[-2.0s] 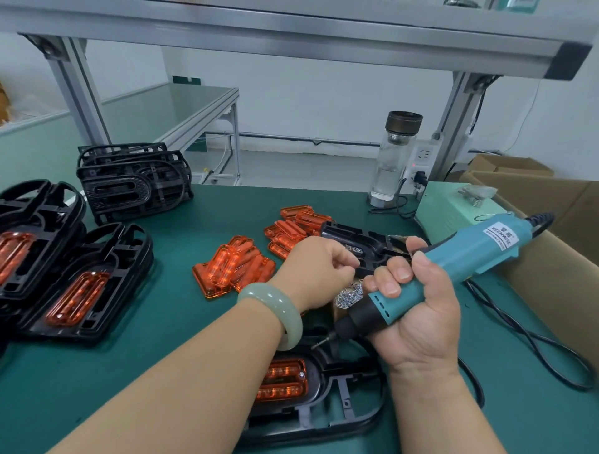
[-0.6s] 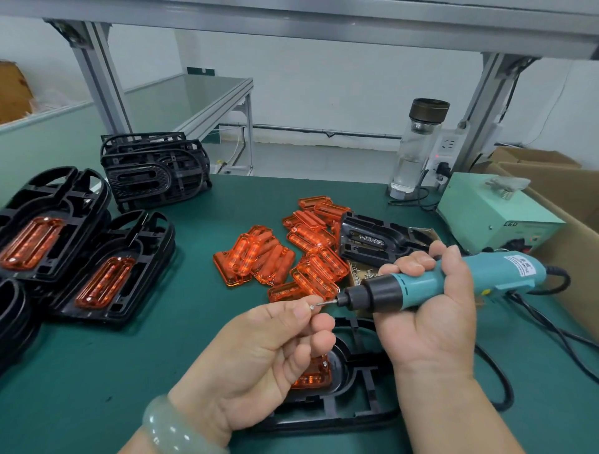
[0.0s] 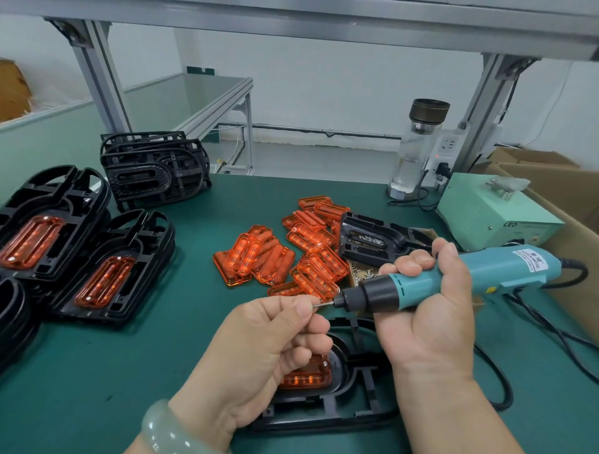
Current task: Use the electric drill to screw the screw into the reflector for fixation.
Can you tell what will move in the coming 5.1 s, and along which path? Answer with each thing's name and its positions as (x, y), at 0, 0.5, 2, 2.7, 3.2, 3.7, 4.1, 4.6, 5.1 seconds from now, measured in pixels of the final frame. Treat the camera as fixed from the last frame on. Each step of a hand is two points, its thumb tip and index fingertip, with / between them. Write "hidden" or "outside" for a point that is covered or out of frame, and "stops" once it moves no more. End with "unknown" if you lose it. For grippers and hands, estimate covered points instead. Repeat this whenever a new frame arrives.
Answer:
teal electric screwdriver: (447, 279) (449, 277) (426, 266) (414, 263) (386, 243) (308, 211) (343, 223) (353, 232) (374, 240)
small silver screw: (313, 306) (314, 312) (296, 350) (292, 359) (287, 362) hidden hidden hidden hidden
left hand: (311, 306)/(324, 311) (305, 308)/(317, 313) (297, 394)/(289, 352) (297, 384)/(290, 346) (299, 384)/(291, 348) (304, 382)/(304, 362) (306, 379)/(300, 366) (305, 379)/(283, 361) (302, 378)/(295, 344)
right hand: (441, 237)/(444, 253) (431, 242)/(434, 243) (380, 249)/(385, 242) (360, 257)/(366, 243) (318, 258)/(328, 235) (248, 266)/(248, 231) (270, 278)/(273, 259) (283, 277)/(288, 266) (302, 276)/(300, 249)

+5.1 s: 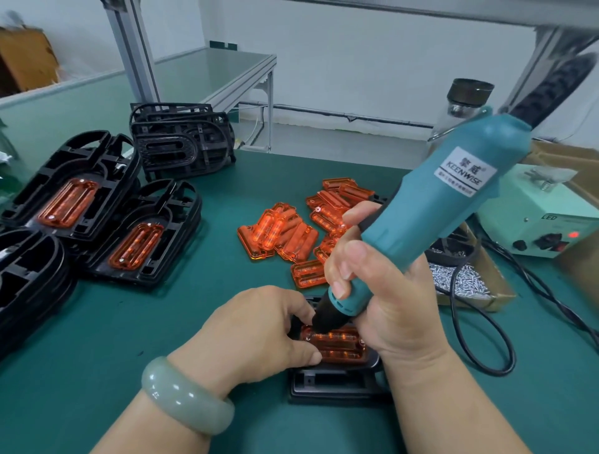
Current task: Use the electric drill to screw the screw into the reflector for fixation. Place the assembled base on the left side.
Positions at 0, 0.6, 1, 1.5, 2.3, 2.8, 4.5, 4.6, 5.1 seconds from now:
teal electric screwdriver: (421, 215) (488, 219) (529, 245) (523, 256) (502, 265) (477, 258) hidden hidden hidden
black plastic base with orange reflector fitted: (344, 356) (354, 349) (369, 353) (372, 351) (240, 245) (154, 209) stops
left hand: (325, 351)/(319, 319) (324, 349)/(321, 317) (348, 323)/(345, 286) (392, 365)/(381, 280) (278, 274)/(245, 206) (202, 214)/(155, 179) unknown
right hand: (341, 248)/(340, 221) (418, 207)/(426, 185) (490, 207)/(502, 203) (498, 222)/(507, 218) (506, 231)/(511, 231) (458, 228)/(464, 224) unknown

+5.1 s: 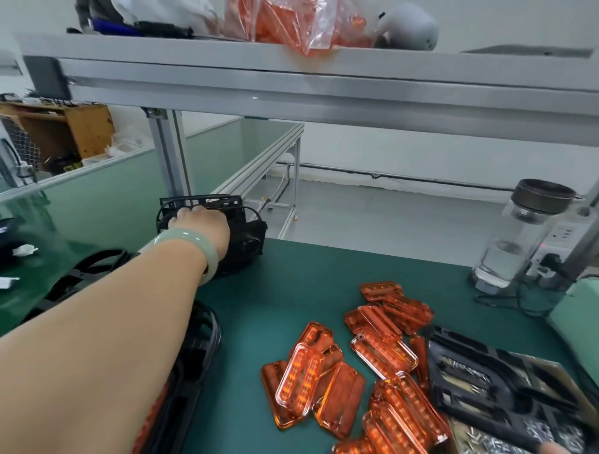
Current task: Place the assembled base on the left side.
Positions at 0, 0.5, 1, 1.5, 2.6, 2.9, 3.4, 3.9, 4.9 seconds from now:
black plastic base: hidden hidden (333, 333) (380, 407) outside outside outside outside outside
black plastic base: hidden hidden (336, 340) hidden (297, 369) stops

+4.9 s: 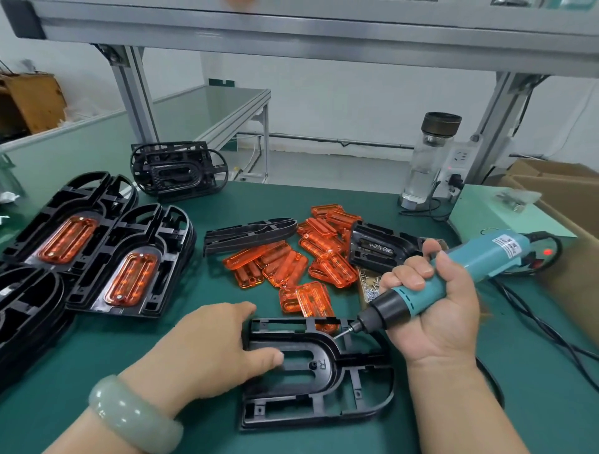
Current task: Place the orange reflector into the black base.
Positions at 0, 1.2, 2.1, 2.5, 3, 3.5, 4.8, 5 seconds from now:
teal electric screwdriver: (440, 279) (446, 277) (450, 279) (450, 278) (450, 278) (452, 278) (454, 279) (460, 279)
orange reflector: (318, 304) (317, 272) (327, 296) (301, 290) (297, 293) (301, 321) (298, 364) (308, 360)
left hand: (285, 340)/(263, 284) (306, 268)/(310, 267) (325, 282)/(322, 281) (286, 291)/(300, 270) (289, 271)/(308, 256) (292, 301)/(298, 299) (295, 350)/(298, 343) (305, 344)/(312, 335)
right hand: (431, 255)/(430, 246) (435, 254)/(435, 246) (435, 254)/(435, 246) (433, 254)/(435, 247) (435, 254)/(435, 246) (438, 254)/(436, 247) (442, 255)/(440, 247) (446, 254)/(446, 246)

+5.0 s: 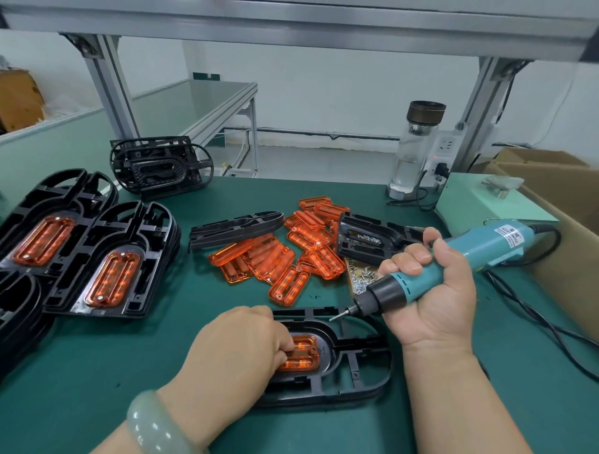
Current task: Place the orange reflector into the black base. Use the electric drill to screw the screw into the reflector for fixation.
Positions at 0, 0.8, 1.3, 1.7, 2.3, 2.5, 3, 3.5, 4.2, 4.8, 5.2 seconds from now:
left hand: (293, 337)/(301, 327) (365, 268)/(370, 273) (370, 260)/(369, 269) (379, 270)/(377, 275) (336, 240)/(345, 232) (297, 258)/(299, 246) (292, 302)/(292, 286) (301, 300)/(316, 301) (305, 301)/(320, 301) (302, 297)/(315, 298) (300, 298)/(314, 293)
right hand: (430, 241)/(430, 234) (436, 241)/(435, 232) (437, 241)/(438, 233) (442, 241)/(444, 231) (443, 242)/(445, 233) (441, 241)/(445, 234) (437, 236)/(444, 239) (426, 235)/(429, 240) (424, 238)/(428, 235) (422, 235)/(430, 229) (424, 237)/(433, 232)

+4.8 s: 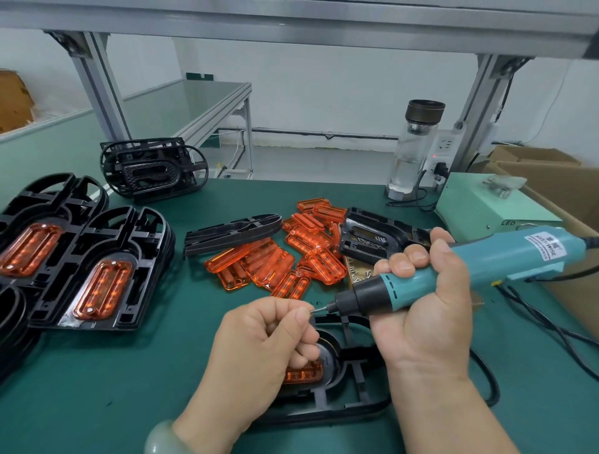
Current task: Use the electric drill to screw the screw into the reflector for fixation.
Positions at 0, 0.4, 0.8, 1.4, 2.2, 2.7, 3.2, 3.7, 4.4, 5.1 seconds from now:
teal electric screwdriver: (459, 270) (457, 273) (460, 273) (463, 270) (445, 251) (435, 243) (410, 228) (389, 220) (399, 225) (415, 238)
small silver screw: (311, 313) (313, 310) (315, 310) (315, 313) (321, 350) (321, 355) (320, 359) stops
left hand: (304, 306)/(318, 308) (303, 306)/(317, 302) (306, 310)/(316, 311) (304, 317)/(309, 303) (303, 354)/(310, 342) (303, 353)/(311, 345) (304, 353)/(314, 341) (309, 350)/(310, 346) (311, 344)/(307, 334) (311, 346)/(309, 335)
right hand: (430, 240)/(438, 233) (432, 241)/(441, 236) (434, 241)/(443, 236) (435, 240)/(445, 236) (385, 245)/(392, 235) (375, 249)/(381, 238) (337, 254)/(345, 237) (318, 259)/(326, 240) (329, 263)/(338, 254) (350, 259)/(350, 241)

